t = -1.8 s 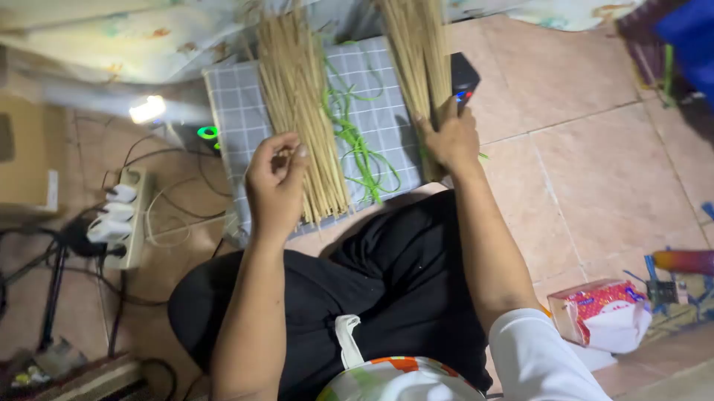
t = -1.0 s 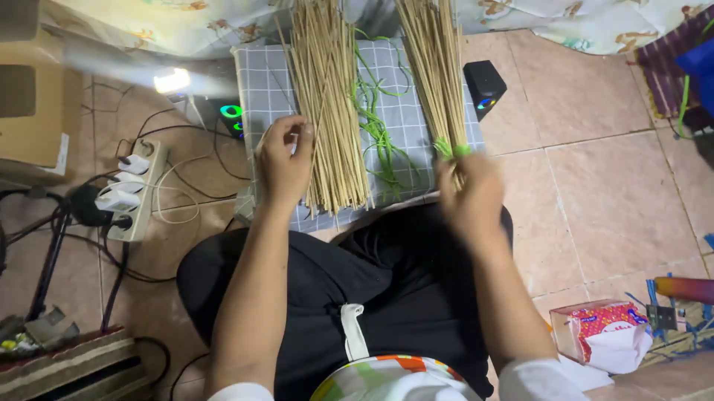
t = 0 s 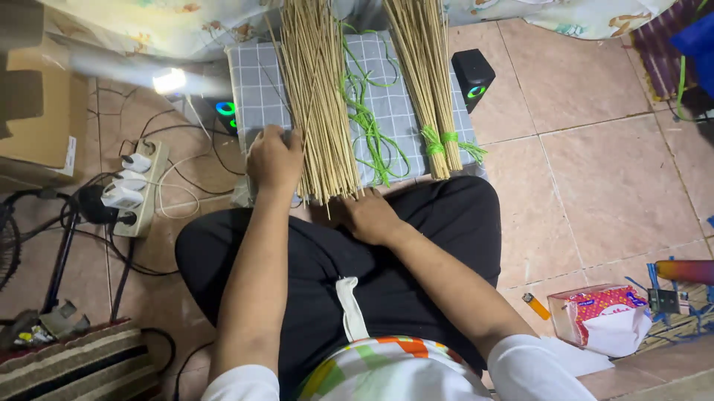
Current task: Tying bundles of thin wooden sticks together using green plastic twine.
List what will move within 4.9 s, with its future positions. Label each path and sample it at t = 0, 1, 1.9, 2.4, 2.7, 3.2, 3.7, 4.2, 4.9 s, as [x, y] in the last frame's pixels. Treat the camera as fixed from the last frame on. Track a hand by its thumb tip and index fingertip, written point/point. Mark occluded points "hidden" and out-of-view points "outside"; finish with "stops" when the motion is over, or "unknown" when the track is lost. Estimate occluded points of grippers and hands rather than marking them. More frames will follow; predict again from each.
bundle of thin wooden sticks: [307, 104] [302, 95] [300, 93] [303, 91] [303, 91] [307, 85] [308, 82] [300, 84] [322, 72]
left hand: [295, 132]/[282, 135] [315, 132]/[301, 138] [322, 136]/[291, 114] [321, 137]/[291, 105] [317, 137]/[290, 104] [319, 131]/[294, 111] [310, 123]/[302, 114] [305, 121]/[302, 124] [344, 151]/[337, 131]
right hand: [352, 227]/[347, 204] [353, 182]/[357, 179] [333, 157]/[332, 134] [332, 162]/[331, 137] [334, 160]/[331, 137] [333, 161]/[335, 134] [335, 163]/[334, 136] [335, 159]/[333, 133] [354, 128]/[371, 84]

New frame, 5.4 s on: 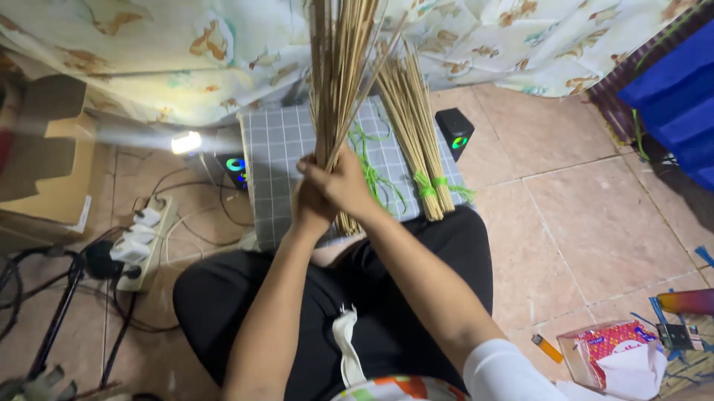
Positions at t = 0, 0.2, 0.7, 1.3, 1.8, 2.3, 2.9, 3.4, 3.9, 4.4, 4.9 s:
bundle of thin wooden sticks: [337, 95] [329, 103] [320, 110] [280, 107] [306, 113] [234, 103] [300, 104] [241, 114] [270, 113] [247, 108] [274, 108]
green plastic twine: [376, 178] [376, 178] [376, 178] [368, 164] [373, 146] [441, 99] [411, 158] [427, 238] [421, 247] [430, 244] [385, 232]
left hand: [344, 176]/[332, 164] [339, 170]/[330, 160] [331, 170]/[326, 158] [317, 174]/[323, 159] [339, 149]/[337, 149] [287, 146]/[290, 149] [339, 160]/[338, 161] [316, 159]/[323, 154] [338, 173]/[324, 137] [314, 138]/[318, 128] [315, 148]/[314, 143]
right hand: [303, 170]/[313, 151] [295, 164]/[310, 147] [282, 174]/[305, 138] [405, 150]/[408, 147] [396, 136]/[395, 131] [541, 66]/[556, 61] [350, 189]/[351, 143] [321, 229]/[320, 208] [317, 223]/[329, 227] [323, 216]/[321, 193] [372, 177]/[366, 169]

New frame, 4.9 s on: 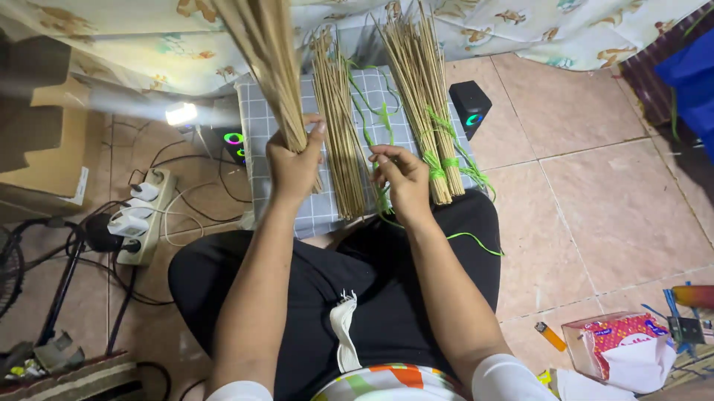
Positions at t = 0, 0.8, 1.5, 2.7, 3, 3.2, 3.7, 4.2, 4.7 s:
bundle of thin wooden sticks: [276, 80] [251, 80] [176, 191] [245, 202] [197, 182] [170, 142] [156, 206] [176, 200] [233, 211]
green plastic twine: [393, 217] [445, 241] [447, 128] [371, 149] [380, 149] [385, 163] [366, 163] [397, 196] [419, 206]
left hand: [320, 126]/[319, 121] [343, 133]/[338, 125] [307, 186]/[311, 189] [364, 171]/[361, 162] [339, 154]/[339, 159] [340, 149]/[339, 158] [325, 159]/[329, 174] [359, 178]/[363, 189] [382, 192]/[386, 197]
right hand: [381, 158]/[374, 150] [329, 204]/[344, 202] [409, 165]/[387, 144] [378, 180]/[396, 153] [377, 221]/[379, 211] [427, 221]/[422, 226] [360, 222]/[363, 220] [404, 206]/[409, 202] [408, 172]/[402, 184]

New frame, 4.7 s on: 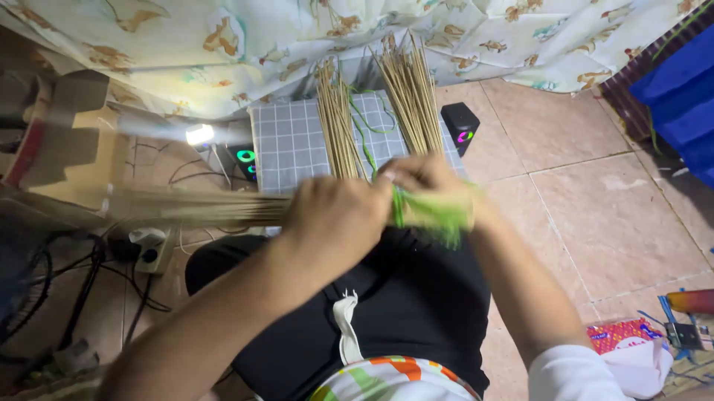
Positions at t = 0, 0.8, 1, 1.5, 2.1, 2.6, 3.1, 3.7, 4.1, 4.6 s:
bundle of thin wooden sticks: [234, 209] [177, 187] [216, 205] [210, 193] [222, 194] [187, 205] [296, 281] [322, 311] [328, 303] [339, 294]
green plastic twine: [399, 206] [368, 196] [392, 217] [397, 228] [394, 228] [365, 200] [367, 219] [390, 244] [358, 205] [372, 203]
left hand: [366, 194]/[370, 199] [337, 181]/[339, 180] [354, 196]/[359, 201] [367, 212]/[370, 215] [364, 213]/[364, 218] [328, 186]/[330, 181] [363, 197]/[360, 248] [386, 226]/[392, 260] [386, 220]/[370, 218] [379, 191]/[391, 199]
right hand: [388, 176]/[385, 187] [410, 209]/[408, 213] [382, 164]/[379, 171] [409, 174]/[419, 179] [404, 160]/[410, 171] [389, 211]/[396, 217] [376, 203]/[370, 209] [388, 187]/[385, 193] [376, 201]/[377, 197] [398, 174]/[392, 188]

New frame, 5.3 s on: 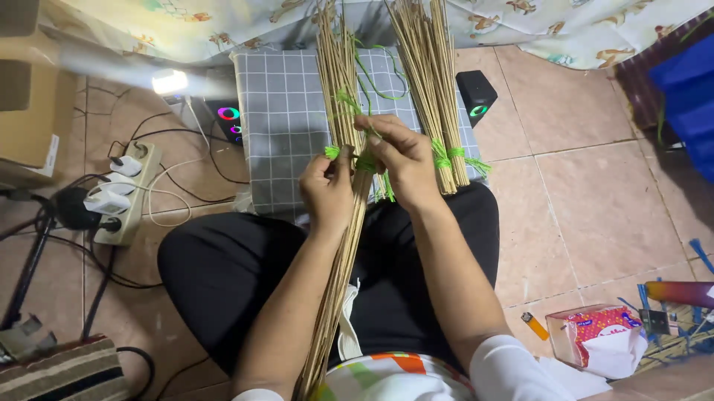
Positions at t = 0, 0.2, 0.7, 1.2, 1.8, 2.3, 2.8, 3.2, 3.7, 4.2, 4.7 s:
bundle of thin wooden sticks: [344, 265] [343, 268] [342, 270] [343, 264] [334, 259] [333, 258] [326, 258] stops
green plastic twine: [364, 162] [362, 165] [367, 164] [367, 163] [340, 143] [348, 150] [357, 162] [360, 153] [352, 148] [348, 129] [340, 122]
left hand: [347, 150]/[350, 166] [346, 150]/[353, 158] [352, 156]/[361, 158] [357, 148]/[366, 140] [352, 146]/[357, 138] [352, 153]/[360, 140] [332, 155]/[338, 152] [349, 162]/[344, 154] [337, 157]/[340, 145] [341, 143]/[341, 116] [334, 129]/[331, 121]
right hand: [371, 139]/[361, 120] [361, 143]/[342, 129] [353, 100]/[332, 137] [360, 178]/[389, 148] [345, 157]/[348, 152] [351, 156]/[347, 157] [351, 159]/[345, 158] [350, 155]/[342, 147] [350, 147]/[346, 140] [337, 135]/[332, 132] [336, 122]/[334, 124]

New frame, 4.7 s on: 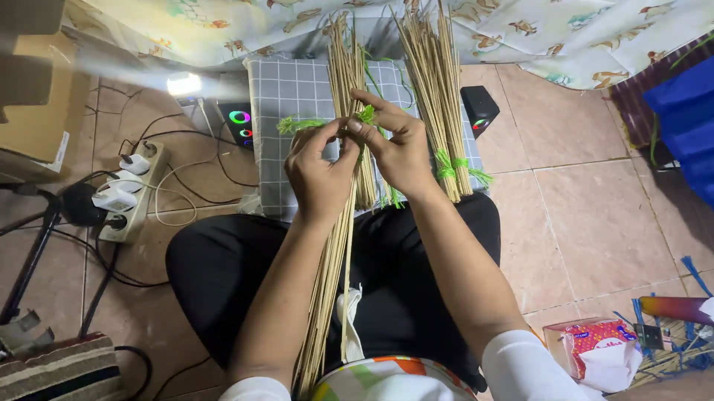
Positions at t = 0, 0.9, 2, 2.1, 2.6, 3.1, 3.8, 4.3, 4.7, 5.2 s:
bundle of thin wooden sticks: [332, 262] [334, 263] [341, 264] [339, 263] [342, 260] [339, 261] [349, 260] [354, 263] [350, 277] [416, 161]
green plastic twine: [355, 125] [353, 145] [365, 165] [366, 165] [370, 154] [368, 162] [379, 172] [392, 173] [413, 174] hidden
left hand: [348, 131]/[346, 123] [345, 142]/[345, 141] [353, 172]/[360, 176] [354, 172]/[361, 175] [359, 169]/[364, 163] [344, 163]/[360, 151] [348, 154]/[352, 155] [361, 171]/[330, 134] [396, 247]/[388, 235] [428, 216]/[445, 161]
right hand: [351, 125]/[348, 127] [350, 126]/[352, 132] [378, 186]/[366, 147] [373, 181]/[366, 148] [366, 159]/[365, 157] [381, 163]/[386, 166] [398, 185]/[403, 193] [409, 184]/[405, 187] [460, 199]/[456, 162] [492, 240]/[494, 200]

